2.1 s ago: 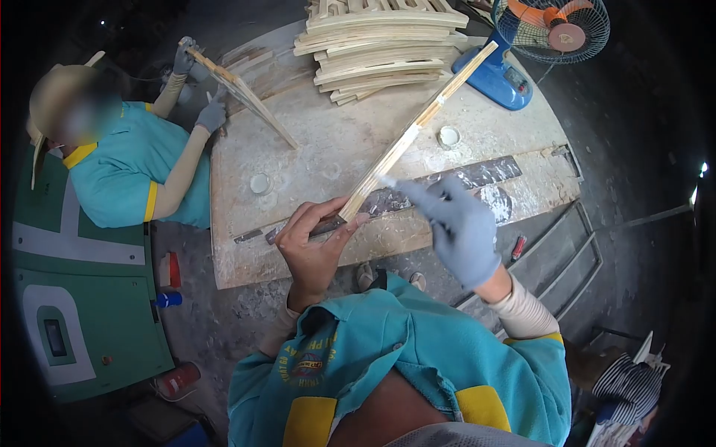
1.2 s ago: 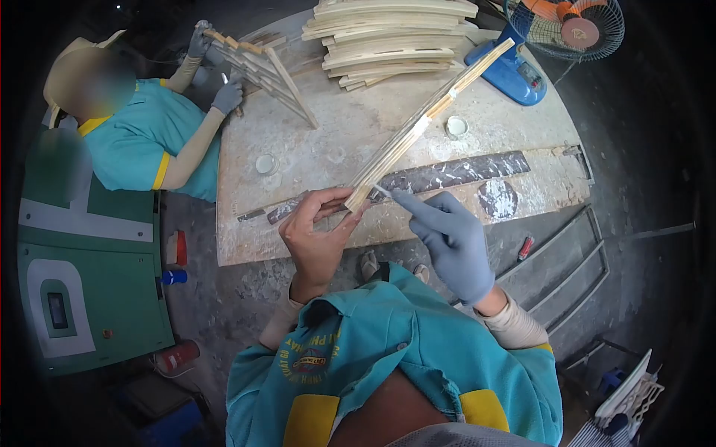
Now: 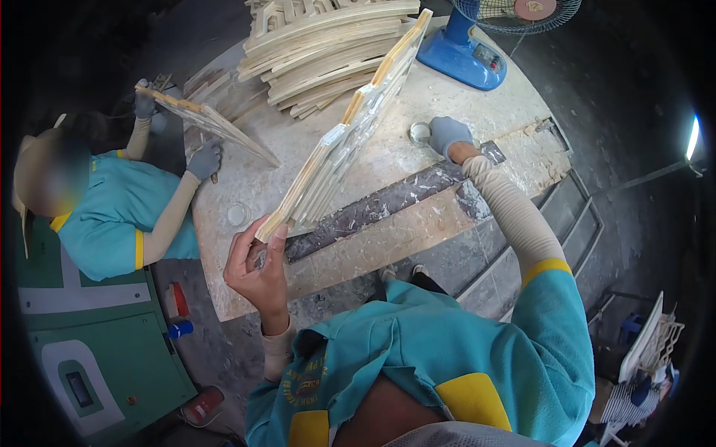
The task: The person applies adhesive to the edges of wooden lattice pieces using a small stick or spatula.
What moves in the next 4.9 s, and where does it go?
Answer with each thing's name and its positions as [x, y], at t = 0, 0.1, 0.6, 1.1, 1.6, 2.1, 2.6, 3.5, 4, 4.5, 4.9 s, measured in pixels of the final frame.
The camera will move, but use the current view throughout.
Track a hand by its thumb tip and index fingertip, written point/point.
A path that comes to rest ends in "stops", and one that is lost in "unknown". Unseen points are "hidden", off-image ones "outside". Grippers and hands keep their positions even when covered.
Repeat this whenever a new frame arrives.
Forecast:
wooden lattice panel: [345, 140] [342, 138] [341, 135] [347, 139] [343, 138] [356, 138] [377, 137] [378, 140] [392, 135] stops
small glue spatula: [427, 137] [429, 137] [409, 149] [337, 180] [342, 167] [342, 197] [371, 176] [369, 189] [378, 183] [375, 201] [384, 182]
left hand: [279, 229]/[264, 215] [277, 227]/[262, 213] [277, 221]/[259, 208] [287, 222]/[266, 212] [285, 223]/[265, 212] [300, 223]/[280, 211] [326, 224]/[303, 209] [324, 227]/[302, 213] [349, 230]/[328, 214] stops
right hand: [433, 137]/[437, 134] [433, 138]/[440, 136] [432, 158]/[418, 148] [379, 160]/[347, 175] [385, 161]/[350, 164] [380, 200]/[351, 198] [405, 189]/[375, 180] [403, 194]/[379, 184] [423, 195]/[392, 181] [418, 211]/[382, 201] [424, 198]/[392, 182]

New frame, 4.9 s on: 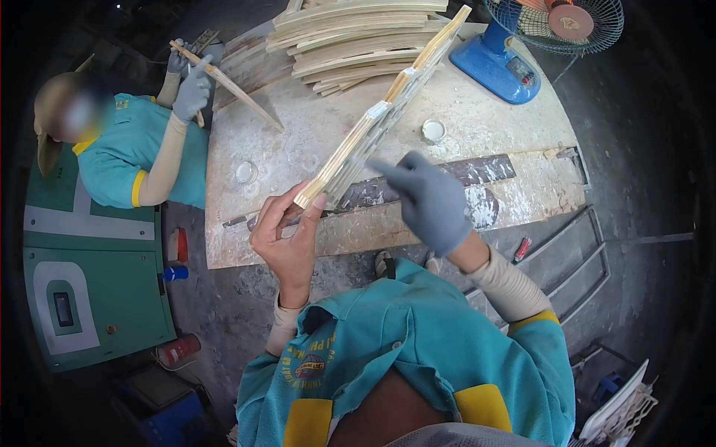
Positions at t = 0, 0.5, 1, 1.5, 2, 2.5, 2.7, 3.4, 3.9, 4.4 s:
wooden lattice panel: [380, 117] [368, 116] [369, 116] [370, 114] [377, 113] [374, 110] [372, 111] [360, 108] [377, 99] [369, 105]
small glue spatula: [365, 163] [338, 173] [331, 189] [354, 169] [370, 139] [382, 159] [383, 161] [347, 179] [356, 76] [354, 75]
left hand: [319, 197]/[303, 179] [309, 188]/[291, 171] [310, 191]/[295, 173] [312, 191]/[295, 174] [313, 194]/[299, 178] [310, 193]/[298, 175] [312, 189]/[296, 172] [307, 183]/[293, 168] [169, 391]/[167, 370] unknown
right hand: [402, 186]/[371, 164] [379, 197]/[346, 174] [374, 211]/[339, 187] [393, 197]/[365, 171] [409, 169]/[379, 141] [393, 176]/[382, 165] [408, 187]/[393, 172] [386, 183]/[360, 164] [371, 87]/[365, 77] [371, 88]/[366, 81]

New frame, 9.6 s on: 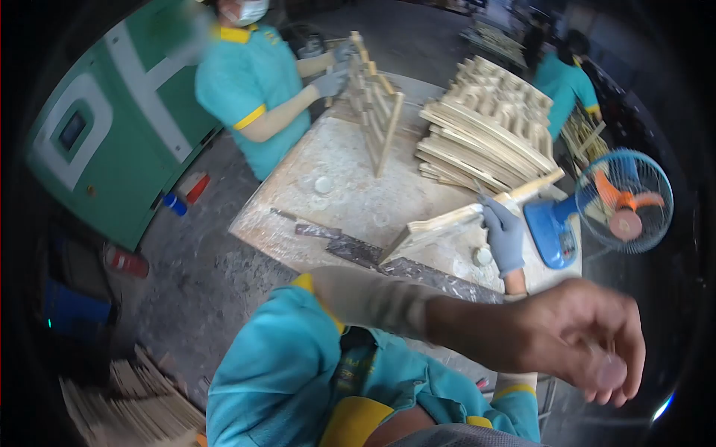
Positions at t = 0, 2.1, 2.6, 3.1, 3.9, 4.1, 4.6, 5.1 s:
wooden lattice panel: [470, 216] hidden [475, 220] [512, 207] [469, 219] [467, 218] stops
small glue spatula: [482, 194] hidden [483, 195] [484, 195] [434, 255] [423, 241] [413, 248] [414, 253]

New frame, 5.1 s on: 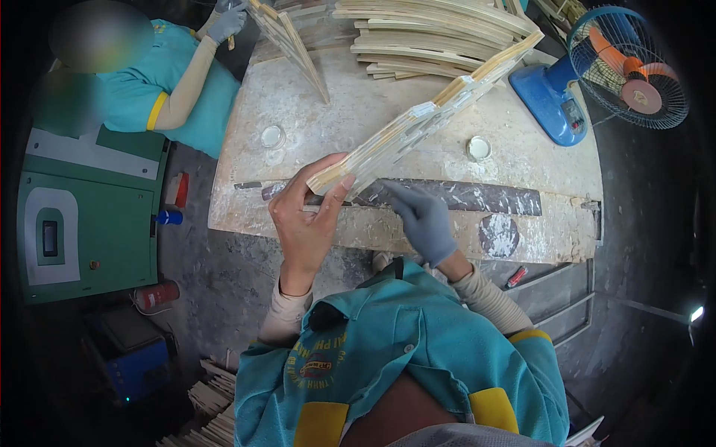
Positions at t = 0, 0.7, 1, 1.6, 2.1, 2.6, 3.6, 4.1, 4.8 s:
wooden lattice panel: [421, 121] [429, 124] [432, 125] [447, 123] [443, 123] [438, 130] [435, 135] [435, 133] [440, 132]
small glue spatula: [381, 182] [369, 194] [381, 179] [487, 157] [488, 159] [419, 182] [386, 200] [391, 198] [391, 195]
left hand: [347, 179]/[339, 157] [353, 181]/[345, 159] [353, 183]/[347, 160] [363, 182]/[353, 155] [361, 180]/[352, 154] [357, 182]/[346, 156] [353, 186]/[342, 160] stops
right hand: [394, 204]/[386, 183] [403, 214]/[383, 187] [409, 206]/[391, 181] [491, 159]/[497, 161] [490, 166]/[491, 167] [443, 199]/[428, 185] [419, 203]/[393, 200] [425, 205]/[401, 197] [422, 206]/[400, 193]

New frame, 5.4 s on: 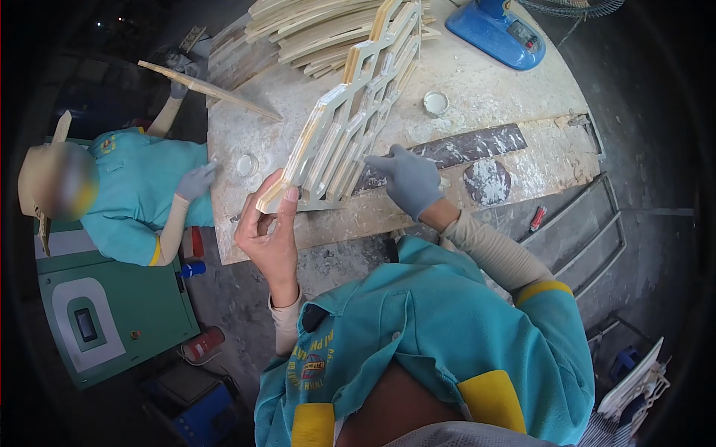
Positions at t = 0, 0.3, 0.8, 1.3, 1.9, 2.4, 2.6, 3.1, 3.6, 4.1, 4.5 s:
small glue spatula: [364, 159] [365, 188] [356, 186] [356, 166] [348, 197] [363, 165] [356, 168] [367, 203] [372, 180] [365, 167] [352, 187]
left hand: [291, 190]/[275, 171] [292, 191]/[276, 172] [298, 194]/[282, 176] [302, 196]/[285, 177] [306, 197]/[286, 177] [307, 199]/[287, 178] [307, 199]/[288, 179] [288, 188]/[272, 171] [285, 187]/[271, 172] [289, 189]/[274, 172] [292, 190]/[277, 175]
right hand: [388, 181]/[366, 172] [389, 198]/[370, 192] [394, 199]/[363, 183] [389, 191]/[359, 174] [383, 203]/[357, 190] [397, 184]/[369, 163] [389, 186]/[362, 170] [391, 203]/[373, 196] [381, 187]/[377, 192] [397, 186]/[372, 168] [384, 199]/[358, 184]

